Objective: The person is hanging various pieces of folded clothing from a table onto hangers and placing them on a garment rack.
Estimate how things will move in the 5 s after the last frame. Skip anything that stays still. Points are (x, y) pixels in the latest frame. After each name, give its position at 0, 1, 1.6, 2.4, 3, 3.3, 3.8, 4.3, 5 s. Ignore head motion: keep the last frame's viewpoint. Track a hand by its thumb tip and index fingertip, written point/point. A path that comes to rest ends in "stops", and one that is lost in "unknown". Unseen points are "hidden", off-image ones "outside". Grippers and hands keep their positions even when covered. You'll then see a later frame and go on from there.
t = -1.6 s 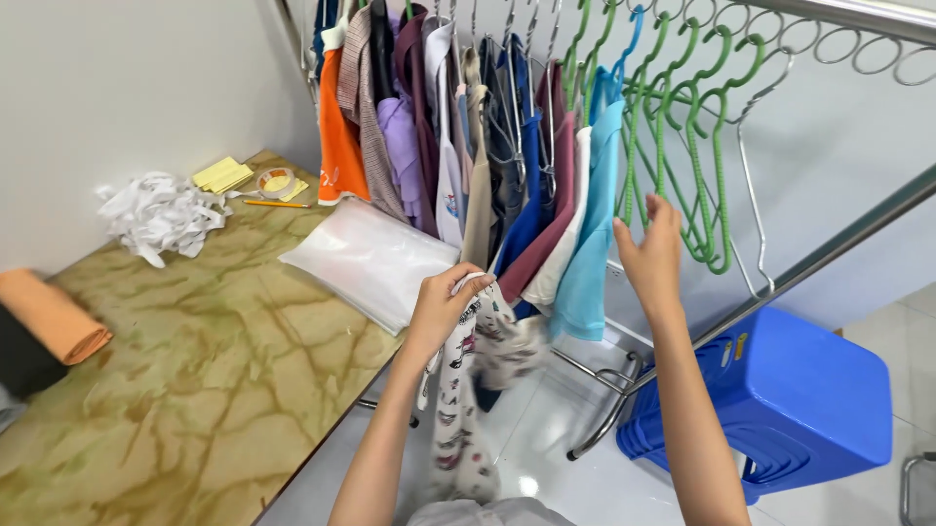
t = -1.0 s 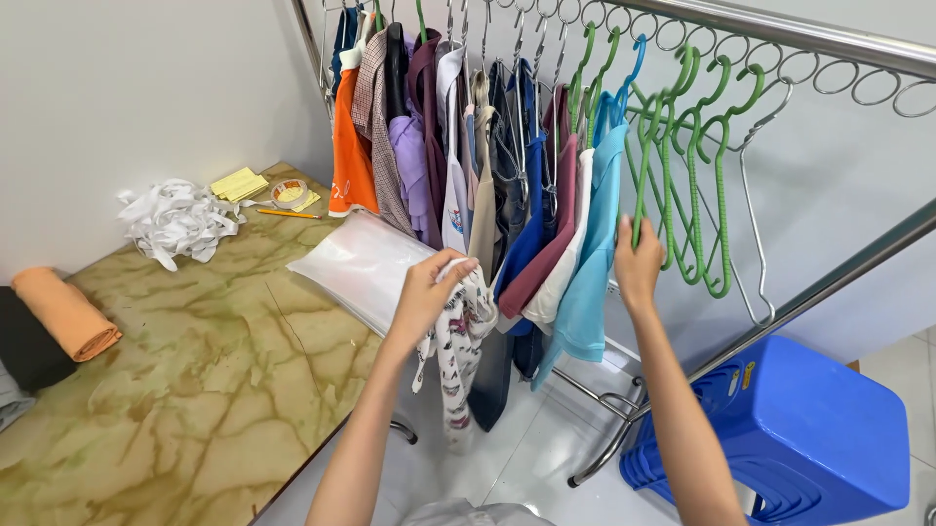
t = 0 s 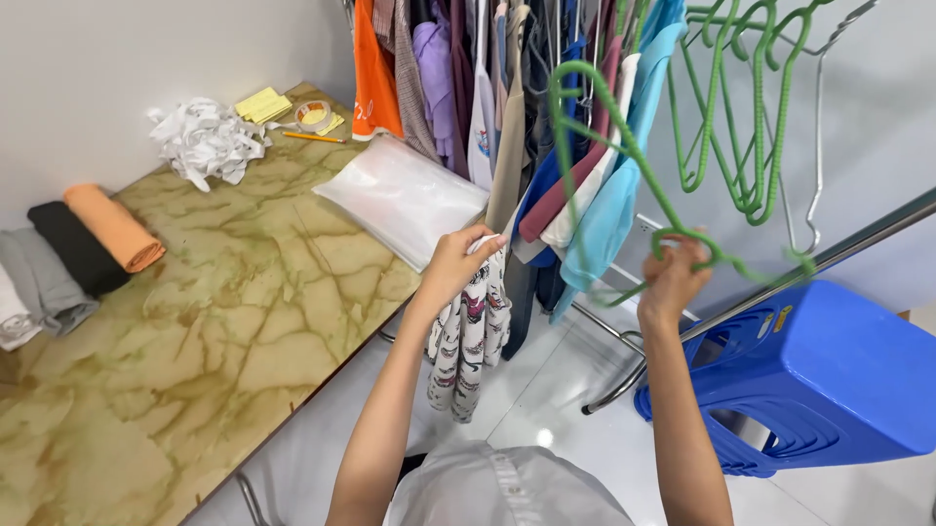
white patterned shirt: (468, 324) (459, 328) (446, 348) (458, 329) (472, 308) (453, 310) (440, 307) (422, 326) (411, 316)
green plastic hanger: (632, 197) (635, 189) (624, 208) (497, 250) (488, 231) (484, 230) (453, 221) (441, 247) (422, 255)
left hand: (500, 241)/(496, 251) (481, 252)/(481, 267) (472, 250)/(474, 269) (400, 276)/(410, 268) (373, 288)/(372, 285) (365, 279)/(361, 283) (341, 258)/(340, 286) (381, 278)/(367, 281) (357, 291)/(355, 287)
right hand: (705, 230)/(669, 246) (622, 216)/(592, 261) (591, 226)/(569, 268) (530, 225)/(539, 258) (537, 216)/(549, 245) (527, 218)/(539, 243) (495, 202)/(507, 221) (454, 212)/(457, 231) (515, 268)/(523, 266)

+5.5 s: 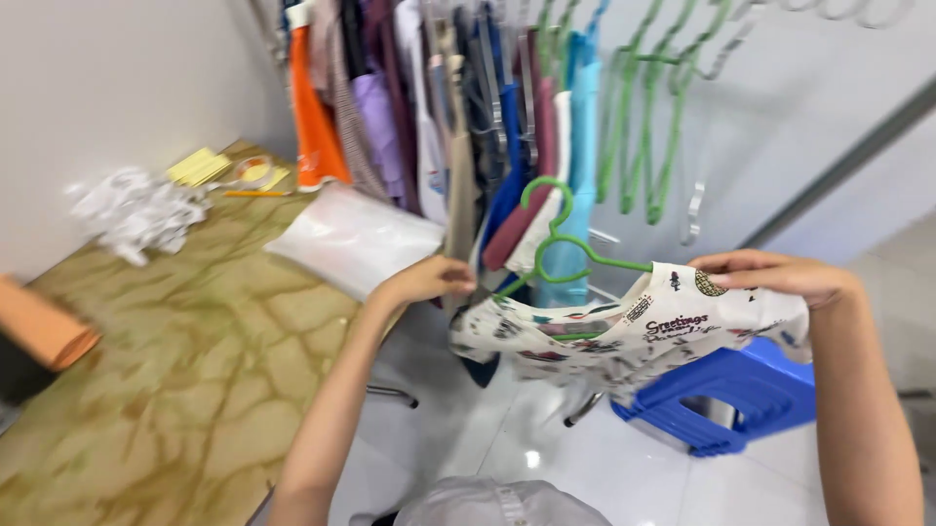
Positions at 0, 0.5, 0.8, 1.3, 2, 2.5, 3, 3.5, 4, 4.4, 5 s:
white patterned shirt: (629, 333) (823, 339) (795, 306) (679, 174) (707, 155) (658, 173) (474, 253) stops
green plastic hanger: (563, 278) (654, 265) (694, 229) (615, 122) (629, 53) (632, 75) (626, 59) hidden hidden hidden hidden
light blue shirt: (578, 175) (578, 175) (583, 199) (580, 152) (581, 175) (586, 177) (498, 237) stops
left hand: (468, 288)/(470, 288) (583, 227)/(594, 214) (561, 212)/(560, 188) (548, 194)/(544, 201) (542, 197)/(532, 208) (543, 205)/(535, 216) (540, 199)/(543, 196) (280, 244)/(290, 235) (5, 425)/(29, 413) (11, 426)/(29, 418) (11, 393)/(1, 425)
right hand: (723, 284)/(693, 273) (755, 276)/(718, 270) (737, 225)/(704, 238) (620, 200)/(608, 168) (613, 134)/(602, 106) (603, 155)/(600, 137) (571, 200)/(583, 167) (378, 198)/(362, 173) (217, 291)/(215, 286) (220, 340)/(221, 321) (195, 335)/(223, 307)

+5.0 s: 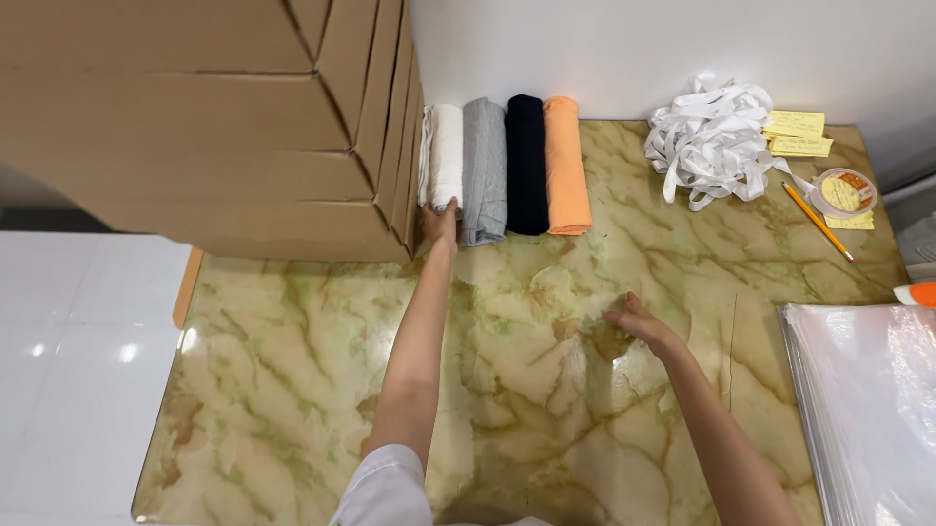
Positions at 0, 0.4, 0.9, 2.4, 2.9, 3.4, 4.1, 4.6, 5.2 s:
white holiday T-shirt: (442, 155) (445, 164) (627, 287) outside outside outside outside outside outside
left hand: (458, 194)/(430, 201) (461, 195)/(434, 201) (604, 360)/(563, 331) outside outside outside outside outside outside
right hand: (605, 310)/(634, 294) (610, 297)/(639, 294) (621, 280)/(601, 273) outside outside outside outside outside outside

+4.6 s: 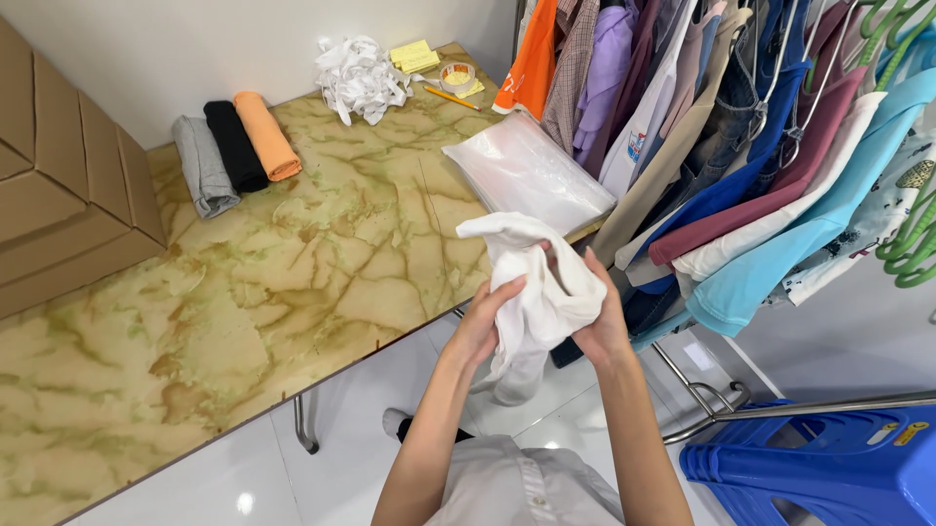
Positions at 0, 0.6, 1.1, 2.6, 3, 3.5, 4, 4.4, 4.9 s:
white holiday T-shirt: (538, 289) (510, 308) (520, 327) (607, 314) (589, 277) (583, 290) (542, 284) (531, 315) (496, 332)
green plastic hanger: hidden hidden hidden outside outside outside (928, 200) (728, 214) (677, 229)
left hand: (529, 277)/(523, 277) (566, 270)/(558, 300) (561, 280)/(553, 314) (677, 245)/(680, 256) (638, 202)/(645, 218) (623, 173)/(626, 192) (584, 206)/(588, 224) (560, 244)/(567, 248) (533, 260)/(540, 265)
right hand: (582, 247)/(557, 249) (553, 265)/(541, 267) (536, 276)/(537, 270) (831, 235)/(854, 216) (860, 206)/(924, 183) (889, 178)/(887, 190) (795, 302)/(835, 300) (762, 267)/(717, 279) (660, 264)/(619, 284)

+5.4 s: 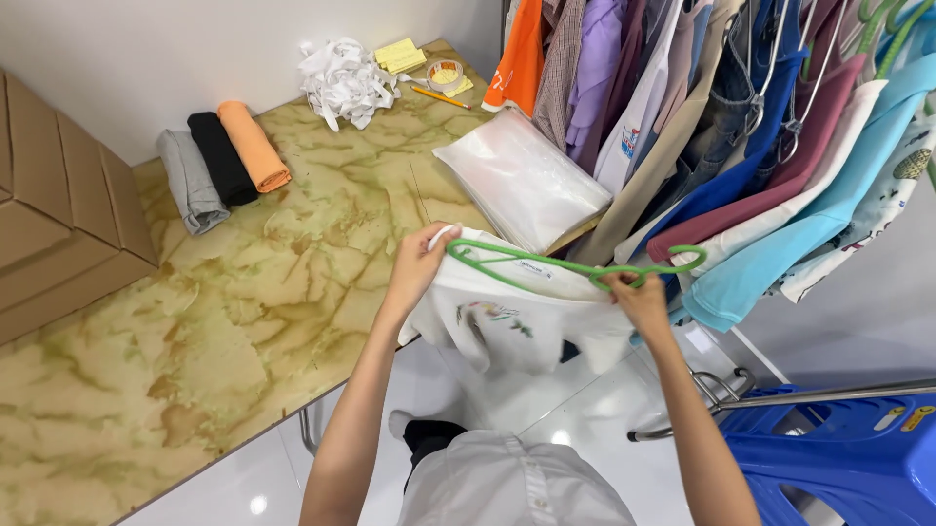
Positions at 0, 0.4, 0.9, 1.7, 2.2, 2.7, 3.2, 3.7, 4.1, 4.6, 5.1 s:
white patterned shirt: (866, 219) (866, 219) (866, 219) (866, 219) (866, 219) (866, 219) (866, 219) (866, 219) (866, 219) (858, 158) (869, 133)
white holiday T-shirt: (519, 307) (522, 312) (515, 343) (526, 336) (499, 316) (505, 323) (553, 330) (805, 453) (875, 467) (742, 309) (809, 254)
green plastic hanger: (563, 266) (572, 254) (557, 287) (549, 272) (497, 252) (496, 258) (565, 271) (751, 353) (839, 344) (893, 176) outside
light blue shirt: (812, 219) (812, 219) (812, 219) (812, 219) (812, 219) (812, 219) (812, 219) (812, 219) (798, 188) (811, 158) (825, 135)
left hand: (457, 232)/(465, 237) (421, 244)/(429, 248) (455, 316)/(457, 301) (468, 293)/(463, 290) (417, 274)/(419, 269) (416, 265)/(415, 267) (494, 259)/(492, 259) (715, 276)/(759, 274) (755, 251)/(775, 229) (771, 209)/(783, 193) (761, 193)/(773, 179)
right hand: (603, 275)/(605, 295) (632, 243)/(633, 276) (589, 265)/(587, 284) (576, 253)/(570, 272) (635, 261)/(627, 246) (668, 290)/(668, 266) (663, 312)/(652, 310) (889, 434)/(850, 423) outside/(910, 387) (824, 245)/(874, 209) (879, 169)/outside

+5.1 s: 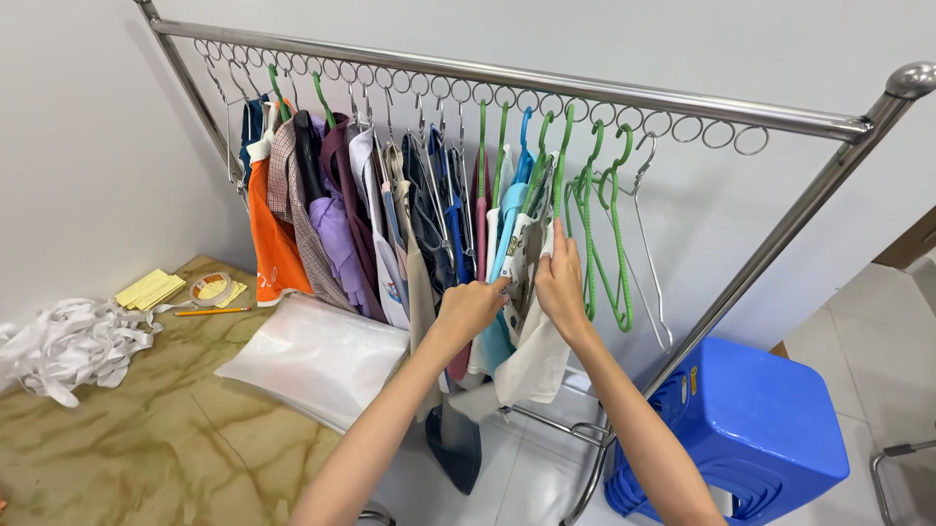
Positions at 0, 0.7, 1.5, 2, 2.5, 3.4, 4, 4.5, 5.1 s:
white patterned shirt: (521, 248) (519, 257) (534, 282) stops
white holiday T-shirt: (538, 343) (552, 335) (546, 319) stops
green plastic hanger: (560, 183) (571, 199) hidden hidden hidden hidden hidden hidden hidden
gray garment: outside outside outside outside outside outside outside (302, 481) outside
light blue shirt: (502, 256) (496, 287) (505, 292) stops
left hand: (501, 296)/(504, 280) (504, 290)/(510, 279) (310, 344)/(318, 334) outside outside outside outside (224, 482)/(241, 471) outside
right hand: (548, 260)/(559, 219) (557, 279)/(554, 240) (357, 365)/(335, 329) (150, 391)/(140, 378) (146, 478)/(148, 439) (133, 467)/(144, 444) (109, 521)/(173, 488) (372, 418)/(371, 429) (455, 405)/(438, 424)

